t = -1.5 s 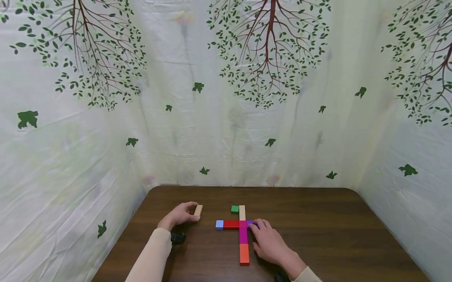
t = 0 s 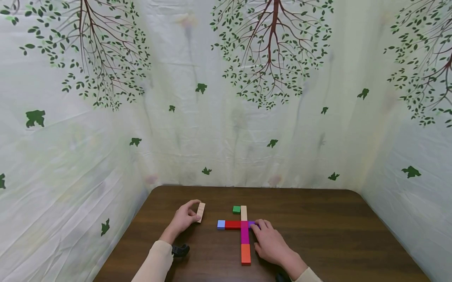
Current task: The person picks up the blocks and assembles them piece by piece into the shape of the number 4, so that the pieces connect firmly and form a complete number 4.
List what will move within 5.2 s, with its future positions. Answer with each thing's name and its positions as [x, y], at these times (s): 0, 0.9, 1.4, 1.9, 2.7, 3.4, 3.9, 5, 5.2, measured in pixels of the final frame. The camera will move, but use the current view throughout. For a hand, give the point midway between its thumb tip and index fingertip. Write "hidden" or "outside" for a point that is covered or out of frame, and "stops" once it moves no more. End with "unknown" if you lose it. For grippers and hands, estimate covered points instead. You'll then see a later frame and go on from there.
long natural wood block: [201, 212] [205, 209] [211, 209] [218, 209] [221, 212] stops
left hand: [194, 209] [199, 206] [205, 205] [211, 207] [213, 211] [213, 211] [213, 211] [214, 206] [218, 203]

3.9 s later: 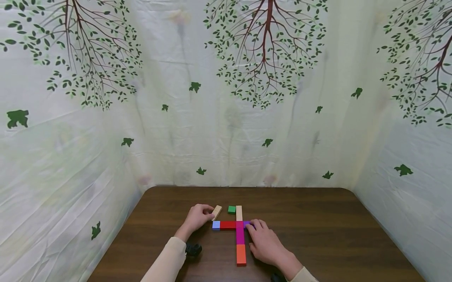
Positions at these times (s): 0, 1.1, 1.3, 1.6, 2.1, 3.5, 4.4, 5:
small green block: [232, 210] [232, 210] [232, 210] [232, 210] [232, 210] [232, 210] [230, 203] [224, 202]
left hand: [208, 212] [209, 207] [213, 204] [220, 203] [227, 207] [228, 209] [226, 200] [219, 198]

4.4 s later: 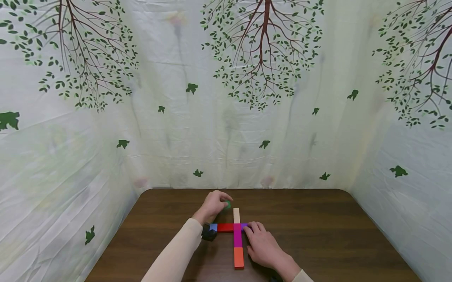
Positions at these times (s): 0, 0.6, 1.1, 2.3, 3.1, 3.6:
left hand: [223, 202] [216, 200] [215, 199] [212, 202] [211, 203] unknown

